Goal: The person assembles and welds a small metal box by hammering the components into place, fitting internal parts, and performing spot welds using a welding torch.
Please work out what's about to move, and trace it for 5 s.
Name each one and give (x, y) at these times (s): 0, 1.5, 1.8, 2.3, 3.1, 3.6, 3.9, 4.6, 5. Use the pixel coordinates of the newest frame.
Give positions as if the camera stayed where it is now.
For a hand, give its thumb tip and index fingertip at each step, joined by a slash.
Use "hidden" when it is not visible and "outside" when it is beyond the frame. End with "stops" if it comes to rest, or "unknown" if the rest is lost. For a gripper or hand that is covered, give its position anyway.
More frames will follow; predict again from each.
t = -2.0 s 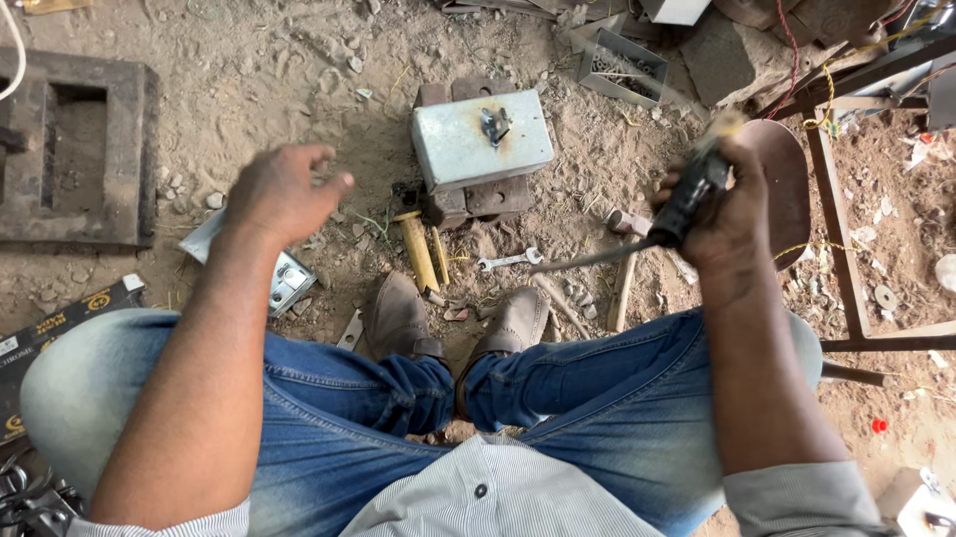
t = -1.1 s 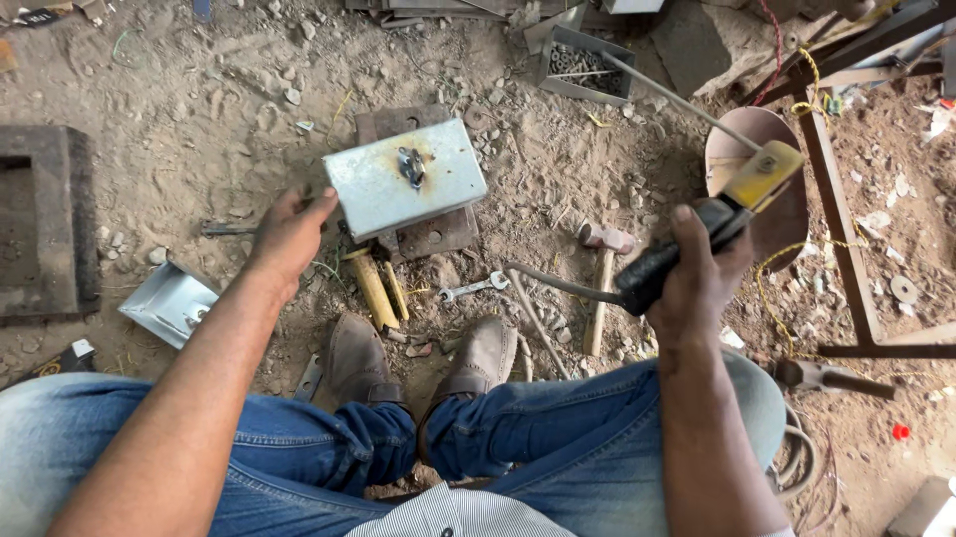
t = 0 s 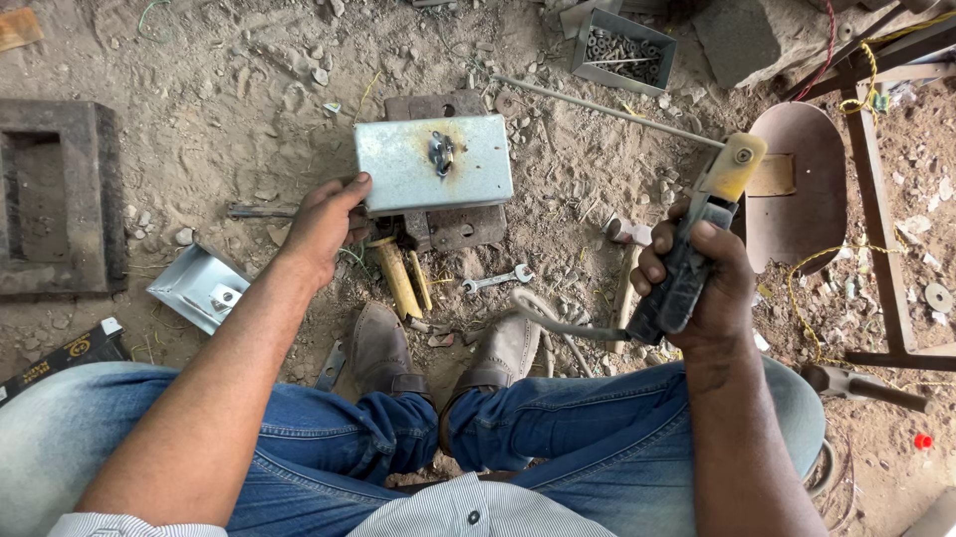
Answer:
yellow and black welding electrode holder: (698, 236) (692, 240) (689, 234) (684, 208) (688, 220) (685, 222) (687, 223) (673, 224) (672, 232)
small metal bracket: (224, 297) (224, 297) (224, 297) (247, 295) hidden hidden hidden (359, 213) (385, 234)
left hand: (363, 183)/(373, 190) outside/(350, 501) (258, 209)/(237, 176) (248, 301)/(233, 289) (231, 312)/(231, 299) (232, 307)/(227, 301) (231, 308)/(228, 307) (355, 213)/(362, 211) (374, 221)/(382, 213)
right hand: (699, 231)/(675, 213) (673, 233)/(677, 216) (673, 227)/(670, 216) (655, 216)/(663, 193) (659, 218)/(673, 203) (659, 219)/(668, 199) (659, 222)/(671, 203) (646, 221)/(658, 203) (645, 234)/(655, 210)

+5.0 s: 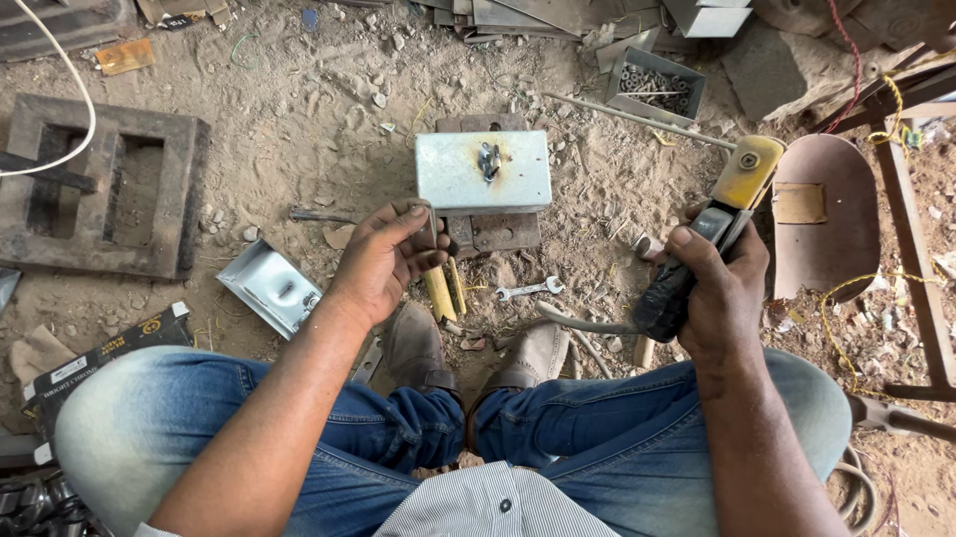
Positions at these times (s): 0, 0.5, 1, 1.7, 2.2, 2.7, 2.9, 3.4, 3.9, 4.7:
yellow and black welding electrode holder: (708, 236) (680, 234) (684, 230) (681, 234) (679, 237) (654, 248) (634, 252) (628, 253) (630, 255) (662, 228)
small metal bracket: (430, 228) (412, 249) (418, 264) (427, 239) (449, 243) (428, 221) (426, 210) (444, 214) (444, 214) (367, 217)
left hand: (420, 215)/(428, 209) (411, 225)/(426, 225) (419, 241)/(435, 242) (429, 236)/(439, 232) (446, 248)/(452, 239) (434, 233)/(421, 232) (429, 222)/(417, 223) (444, 227)/(434, 226) (444, 226)/(434, 224) (335, 202)/(341, 193)
right hand: (681, 236)/(692, 215) (659, 240)/(675, 216) (657, 241)/(675, 219) (653, 243)/(671, 222) (649, 241)/(670, 224) (633, 249)/(652, 235) (615, 257)/(639, 243) (606, 264)/(635, 238) (608, 264)/(633, 240) (654, 186)/(656, 194)

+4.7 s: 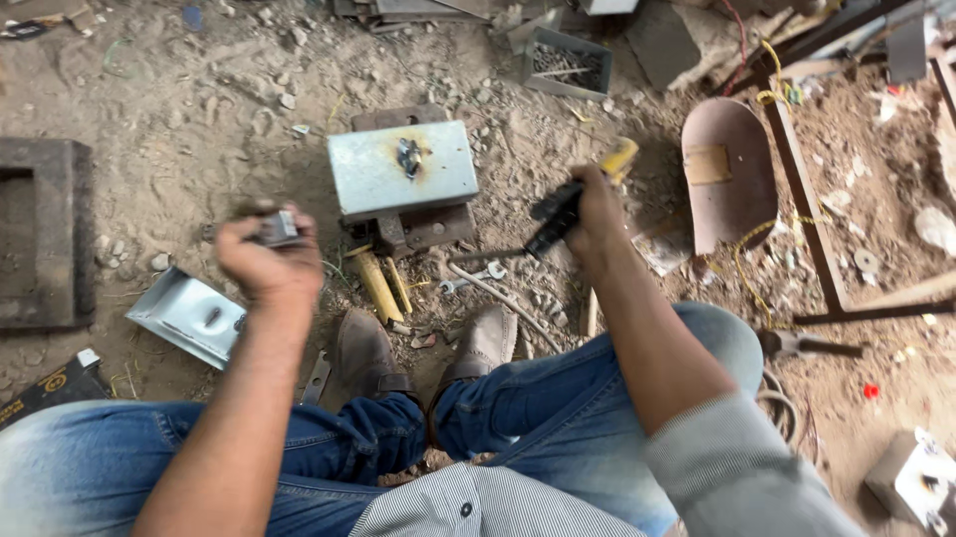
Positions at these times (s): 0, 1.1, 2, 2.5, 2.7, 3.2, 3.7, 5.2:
galvanized metal box with welded latch: (402, 169) (400, 167) (396, 173) (396, 178) (400, 179) (419, 160) (419, 160) (385, 179)
yellow and black welding electrode holder: (577, 201) (546, 220) stops
small metal bracket: (279, 228) hidden hidden hidden hidden (357, 162) (383, 159) hidden
reddish hammer with wooden handle: (592, 306) (592, 306) (592, 306) (592, 306) (592, 306) (592, 306) (598, 227) (611, 247)
left hand: (250, 219)/(255, 209) (321, 179)/(329, 176) (276, 159)/(349, 143) (286, 136)/(335, 131) (327, 127)/(349, 117) (390, 100)/(384, 102) (404, 98)/(401, 114) (493, 151)/(448, 137)
right hand: (573, 164)/(577, 172) (482, 144)/(477, 151) (496, 144)/(489, 126) (501, 157)/(478, 166) (514, 155)/(461, 171) (607, 211)/(578, 210) (562, 281)/(585, 274) (502, 166)/(478, 175)

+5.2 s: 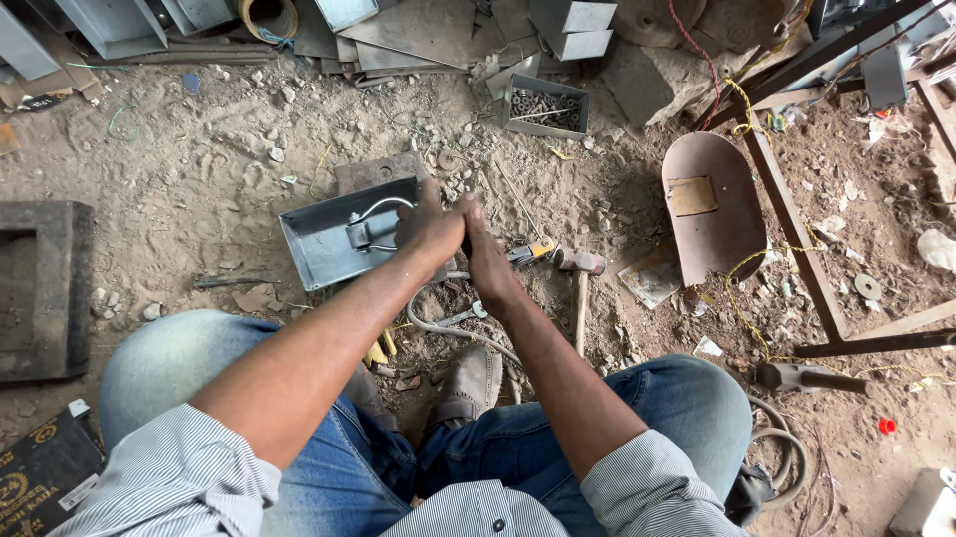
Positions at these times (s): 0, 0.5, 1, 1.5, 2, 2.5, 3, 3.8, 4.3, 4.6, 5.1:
galvanized metal box with welded latch: (356, 234) (389, 179) (386, 180) (392, 176) (395, 166) (380, 188) (367, 176) (356, 189) (318, 193) stops
reddish hammer with wooden handle: (581, 283) (581, 283) (581, 283) (581, 283) (581, 283) (583, 274) (584, 272) (606, 154) (460, 198) (456, 183) (468, 188)
left hand: (471, 196)/(429, 184) (391, 128)/(391, 113) (378, 149)/(381, 128) (405, 221)/(396, 150) (400, 163)/(405, 130) (386, 148)/(387, 148) (382, 152)/(389, 149) (389, 152)/(402, 148) (386, 160)/(399, 150) (393, 162)/(402, 153) (396, 162)/(398, 157)
right hand: (480, 210)/(460, 218) (434, 213)/(401, 172) (420, 223)/(404, 181) (428, 219)/(412, 174) (423, 226)/(413, 180) (564, 300)/(602, 291) (584, 310)/(590, 303) (582, 201)/(565, 194) (457, 231)/(481, 240) (456, 218)/(487, 235) (473, 225)/(483, 239)

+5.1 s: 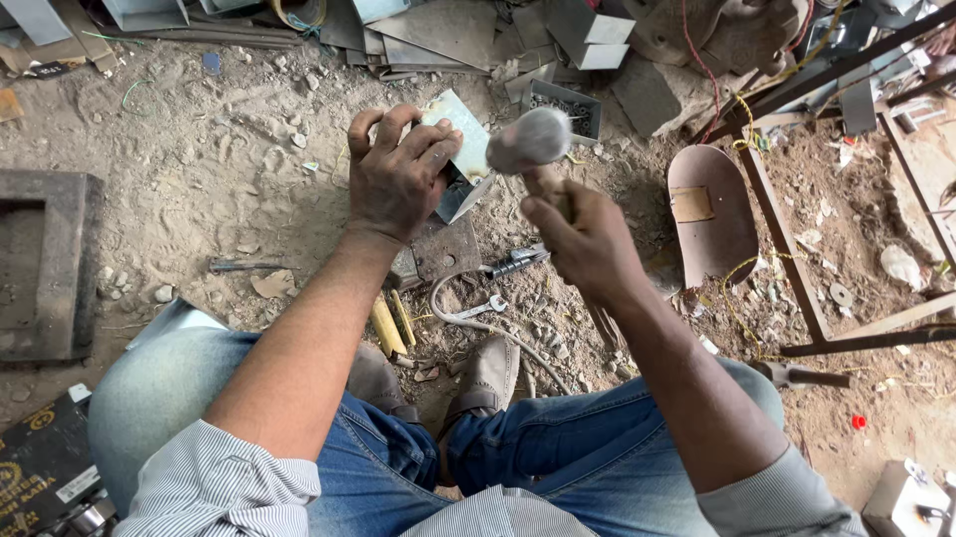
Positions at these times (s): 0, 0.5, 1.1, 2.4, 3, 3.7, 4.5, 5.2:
galvanized metal box with welded latch: (457, 155) (468, 151) (465, 148) (449, 157) (456, 156) (455, 154) (453, 153) (441, 169)
reddish hammer with wooden handle: (538, 167) (562, 146) (587, 146) (546, 194) (534, 190) (555, 151) (553, 158) (543, 175)
left hand: (449, 141)/(455, 135) (449, 141)/(458, 134) (438, 144)/(450, 134) (439, 154)/(444, 146) (448, 155)/(457, 141) (448, 153)/(451, 145) (425, 173)/(403, 138) (448, 169)/(438, 195)
right hand: (533, 204)/(537, 220) (548, 181)/(545, 204) (565, 180)/(568, 197) (537, 228)/(539, 236) (524, 220)/(527, 234) (540, 187)/(541, 210) (534, 182)/(534, 210) (524, 197)/(522, 225)

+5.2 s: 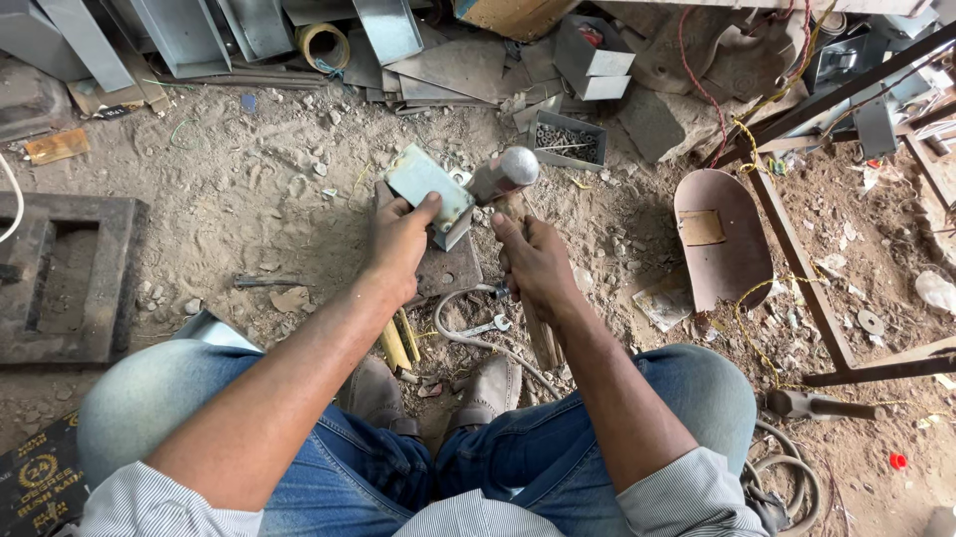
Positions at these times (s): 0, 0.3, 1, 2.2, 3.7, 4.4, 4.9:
galvanized metal box with welded latch: (430, 195) (435, 216) (421, 218) (423, 222) (417, 221) (426, 186) (422, 220)
reddish hammer with wooden handle: (506, 197) (530, 184) (500, 212) (504, 171) (510, 218) (543, 214) (550, 213)
left hand: (435, 195)/(428, 219) (432, 199)/(437, 204) (421, 191)/(415, 198) (424, 194)/(414, 202) (418, 195)/(407, 198) (430, 166)/(425, 173) (411, 182)/(404, 183)
right hand: (498, 218)/(499, 244) (518, 210)/(518, 233) (490, 237)/(497, 260) (495, 201)/(493, 215) (504, 244)/(510, 268) (533, 236)/(539, 263) (540, 233)/(544, 260)

